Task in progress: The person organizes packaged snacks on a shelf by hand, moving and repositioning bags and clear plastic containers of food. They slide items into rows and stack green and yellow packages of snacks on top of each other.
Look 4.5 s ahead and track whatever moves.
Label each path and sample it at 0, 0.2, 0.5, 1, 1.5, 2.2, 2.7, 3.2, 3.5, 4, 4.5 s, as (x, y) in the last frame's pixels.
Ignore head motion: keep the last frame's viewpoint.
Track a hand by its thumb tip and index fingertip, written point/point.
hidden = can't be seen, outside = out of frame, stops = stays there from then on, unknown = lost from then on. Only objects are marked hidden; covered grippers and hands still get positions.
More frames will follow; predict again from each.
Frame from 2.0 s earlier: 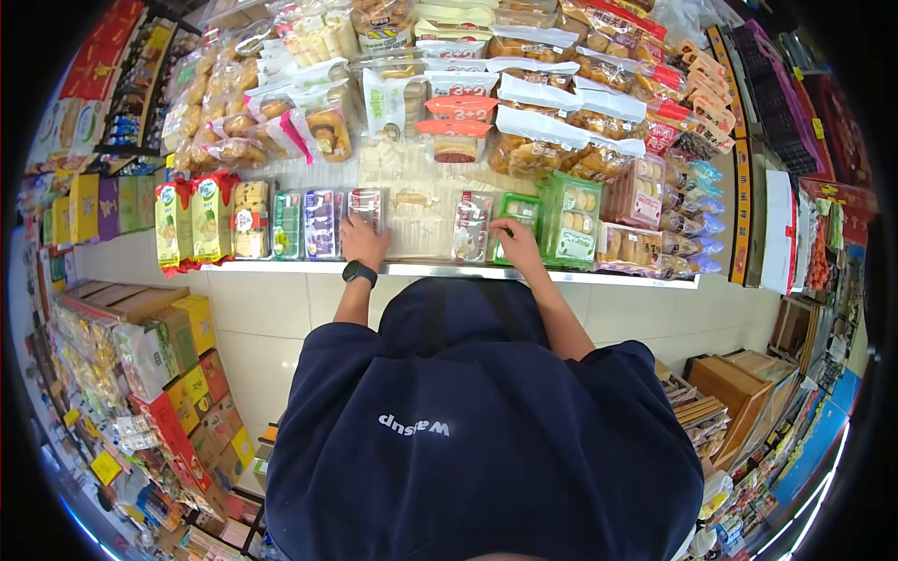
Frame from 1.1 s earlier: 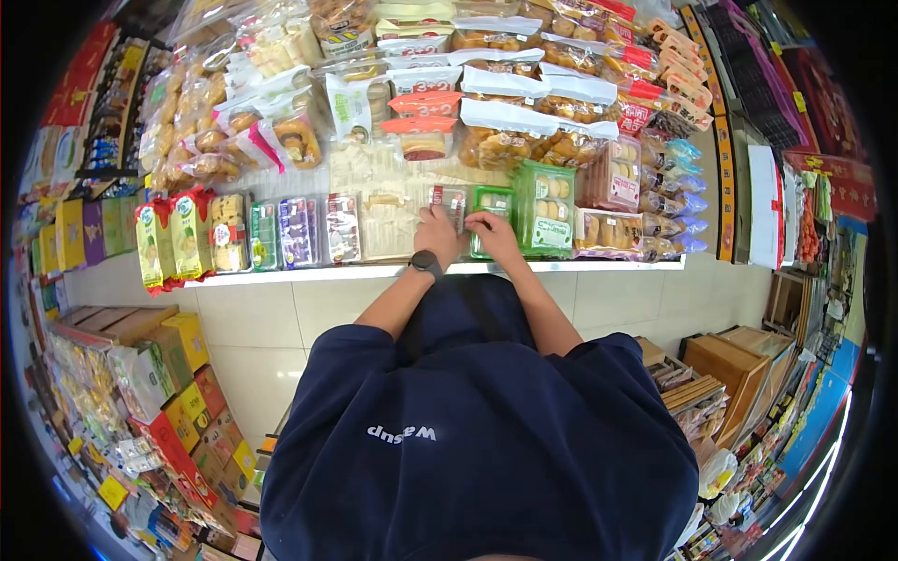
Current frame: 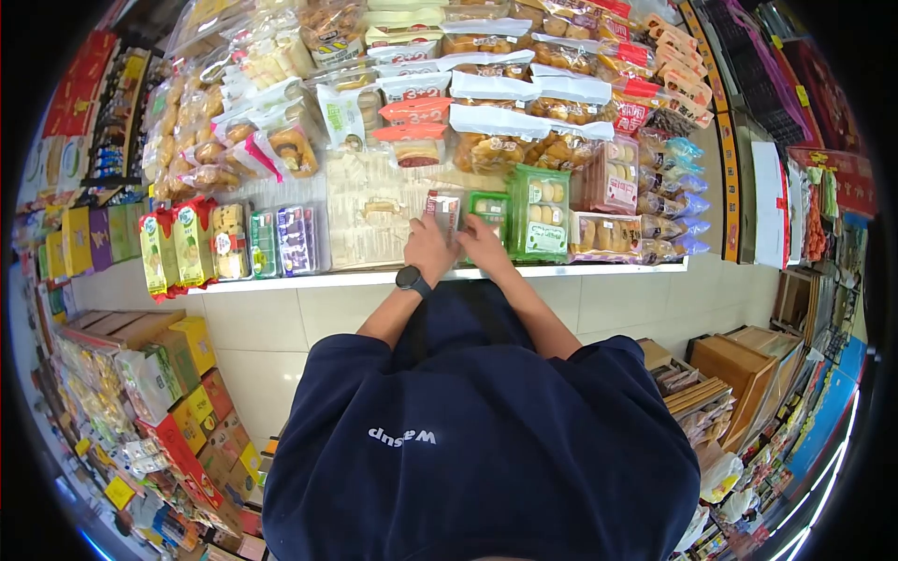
clear snack box with purple label: (296, 240) (296, 240) (296, 240) (296, 240) (290, 237) (388, 230) (382, 237) (382, 237) hidden hidden hidden
clear snack box with purple label: hidden hidden hidden hidden hidden (301, 240) (301, 240) (343, 228) (390, 230) stops
left hand: (454, 242)/(428, 219) (452, 245)/(430, 221) (447, 241)/(429, 222) (325, 243)/(317, 225) (270, 258)/(254, 240) stops
right hand: (456, 234)/(464, 217) (444, 238)/(453, 226) (436, 236)/(444, 225) (384, 238)/(411, 205) (279, 259)/(293, 212) (382, 245)/(410, 219) (299, 250)/(326, 213) (333, 242)/(356, 202) (378, 246)/(408, 215) (341, 245)/(361, 209) (293, 254)/(312, 212)

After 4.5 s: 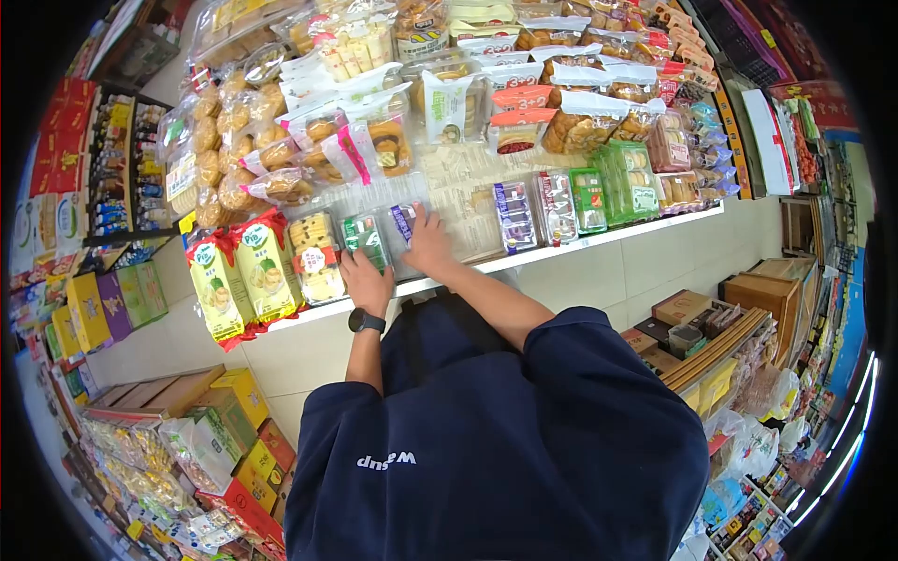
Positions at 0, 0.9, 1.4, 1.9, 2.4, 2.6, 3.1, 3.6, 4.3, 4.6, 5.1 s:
clear snack box with purple label: (413, 236) (515, 210) stops
clear snack box with green label: (365, 247) (365, 247) (439, 221) (468, 221) (469, 223) (468, 222) hidden hidden hidden hidden hidden
clear snack box with green label: hidden hidden (368, 250) (368, 250) (369, 245) (381, 238) (470, 218) (471, 219) (479, 215) hidden hidden
clear snack box with green label: hidden hidden hidden hidden hidden hidden (371, 250) (371, 250) (455, 216) (472, 217) (474, 221)
left hand: (387, 269)/(361, 249) (386, 268)/(358, 249) (457, 244)/(429, 222) (461, 260)/(447, 232) (388, 253)/(355, 231) (407, 243)/(365, 221) (483, 239)/(463, 214) (466, 252)/(446, 232) (477, 234)/(437, 204) (492, 242)/(457, 212) (450, 239)/(420, 217)
right hand: (406, 256)/(423, 207) (493, 236)/(516, 200) (455, 231)/(458, 218) (462, 244)/(484, 220) (460, 254)/(475, 214) (468, 247)/(485, 216) (475, 221)/(480, 222) (469, 234)/(483, 224) (484, 220)/(491, 214) (478, 218)/(491, 218) (470, 229)/(490, 208)

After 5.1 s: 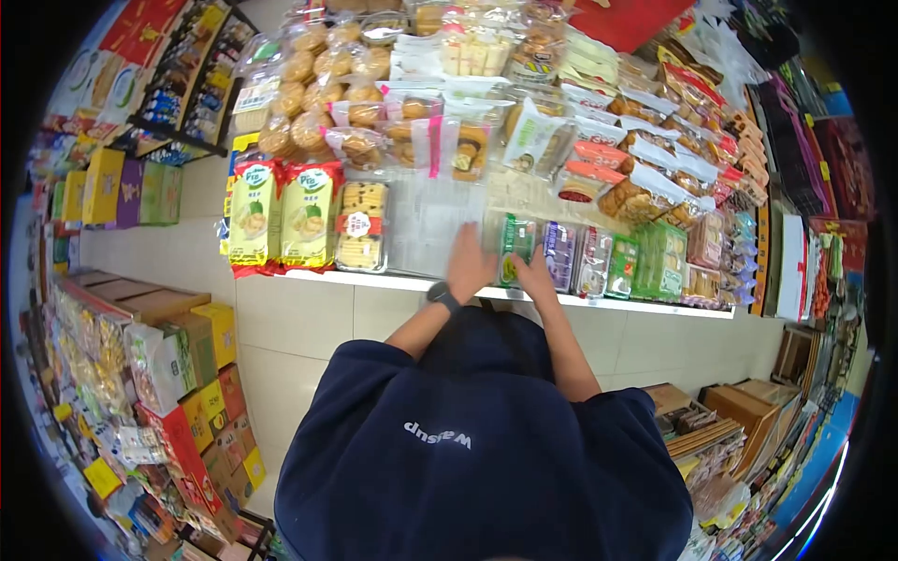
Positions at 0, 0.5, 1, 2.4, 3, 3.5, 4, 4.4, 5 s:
clear box of yellow chip cookies: (362, 224) (362, 220) (466, 231) (469, 234) hidden hidden hidden hidden hidden
clear box of orange chip cookies: hidden hidden (367, 224) (372, 223) (471, 230) stops
left hand: (493, 256)/(474, 225) (383, 230)/(341, 209) (489, 246)/(453, 212) (392, 226)/(353, 202) (481, 237)/(452, 202) (465, 240)/(438, 228) (467, 241)/(442, 227) (468, 241)/(446, 220) (447, 252)/(443, 233)
right hand: (513, 253)/(535, 242) (497, 257)/(520, 234) (496, 263)/(509, 244) (490, 269)/(496, 251) (480, 255)/(492, 240) (472, 263)/(491, 240) (476, 266)/(491, 241) (475, 269)/(496, 235) (436, 257)/(456, 237)

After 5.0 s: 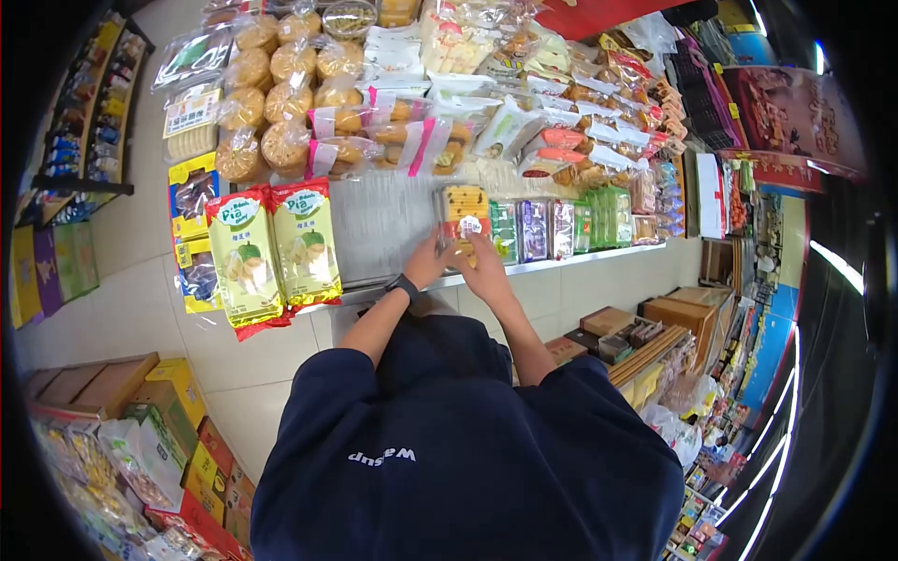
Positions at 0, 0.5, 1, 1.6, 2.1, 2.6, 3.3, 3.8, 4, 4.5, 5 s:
yellow-green Pia cake bag: (307, 245) (307, 245) (310, 238) (414, 220) (425, 227) (436, 230) (436, 230) (436, 230) hidden hidden hidden
yellow-green Pia cake bag: hidden hidden hidden (317, 241) (317, 241) (314, 240) (322, 238) (427, 231) (441, 230) (439, 232) (428, 235)
left hand: (455, 249)/(438, 231) (356, 264)/(340, 246) (334, 253)/(291, 236) (414, 241)/(393, 215) (424, 262)/(407, 232) (335, 252)/(296, 229) (348, 250)/(303, 229) (438, 246)/(396, 216) (450, 243)/(412, 216) (446, 257)/(406, 219) (334, 230)/(266, 213)
right hand: (458, 258)/(469, 236) (404, 250)/(406, 230) (333, 251)/(336, 250) (411, 237)/(417, 230) (413, 254)/(426, 237) (423, 257)/(434, 231) (442, 246)/(448, 225) (450, 237)/(449, 222) (450, 232)/(446, 217) (440, 236)/(440, 213) (432, 231)/(449, 203)

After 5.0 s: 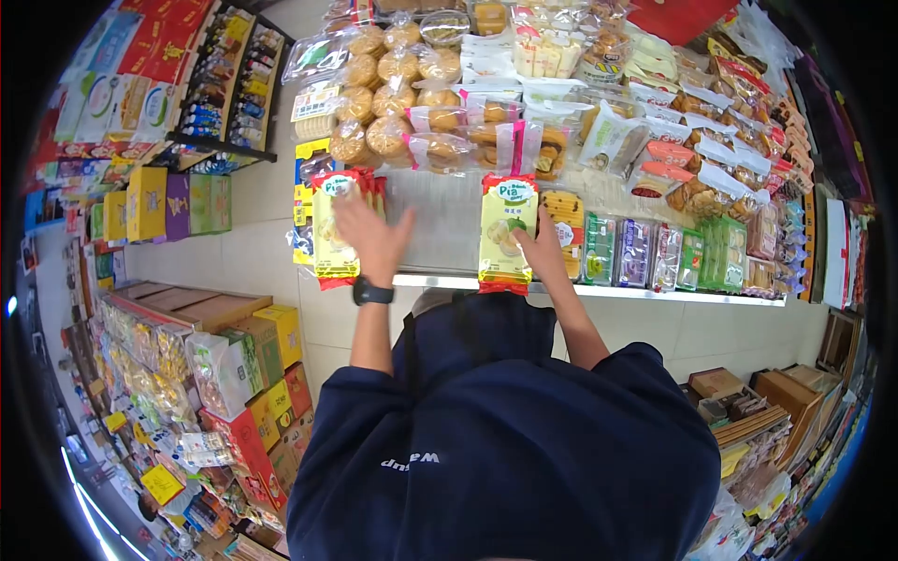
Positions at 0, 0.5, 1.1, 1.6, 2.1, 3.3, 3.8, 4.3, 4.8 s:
yellow-green Pia cake bag: (335, 229) (350, 223) (513, 229) stops
yellow-green Pia cake bag: hidden hidden (352, 226) (350, 223) (398, 214) (458, 227) stops
yellow-green Pia cake bag: hidden hidden hidden hidden (355, 227) (355, 227) (367, 213) (383, 185) (379, 185)
left hand: (410, 211)/(349, 188) (373, 231)/(318, 215) (527, 245)/(493, 210) (370, 230)/(321, 209) (413, 237)/(385, 191) (407, 222)/(370, 204) (381, 227)/(359, 191) (377, 191)/(392, 163) (448, 236)/(436, 227)
right hand: (514, 231)/(539, 207) (516, 225)/(538, 202) (529, 218)/(532, 203) stops

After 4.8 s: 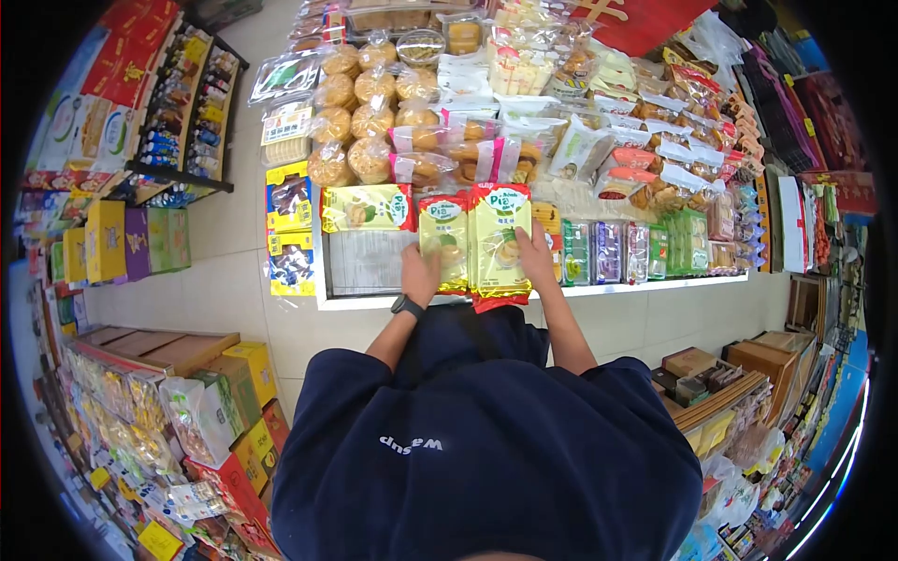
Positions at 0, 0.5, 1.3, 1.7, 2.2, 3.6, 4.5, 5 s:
yellow-green Pia cake bag: hidden hidden hidden hidden hidden (490, 249) (488, 247) (383, 270)
yellow-green Pia cake bag: (501, 244) (501, 244) (498, 244) (499, 243) (473, 241) (355, 204) stops
yellow-green Pia cake bag: (445, 243) (427, 252) (367, 206) (366, 206) (364, 207) hidden hidden hidden
left hand: (436, 254)/(422, 246) (402, 251)/(398, 253) (378, 227)/(370, 183) (378, 230)/(370, 189) (461, 273)/(450, 240) (296, 222)/(280, 224) (470, 280)/(460, 277) (345, 265)/(330, 263)
right hand: (518, 230)/(520, 216) (517, 231)/(521, 215) (517, 229)/(521, 216) (516, 231)/(519, 219) (495, 233)/(492, 219) (470, 214)/(477, 196) (489, 208)/(493, 192) (416, 281)/(418, 271)

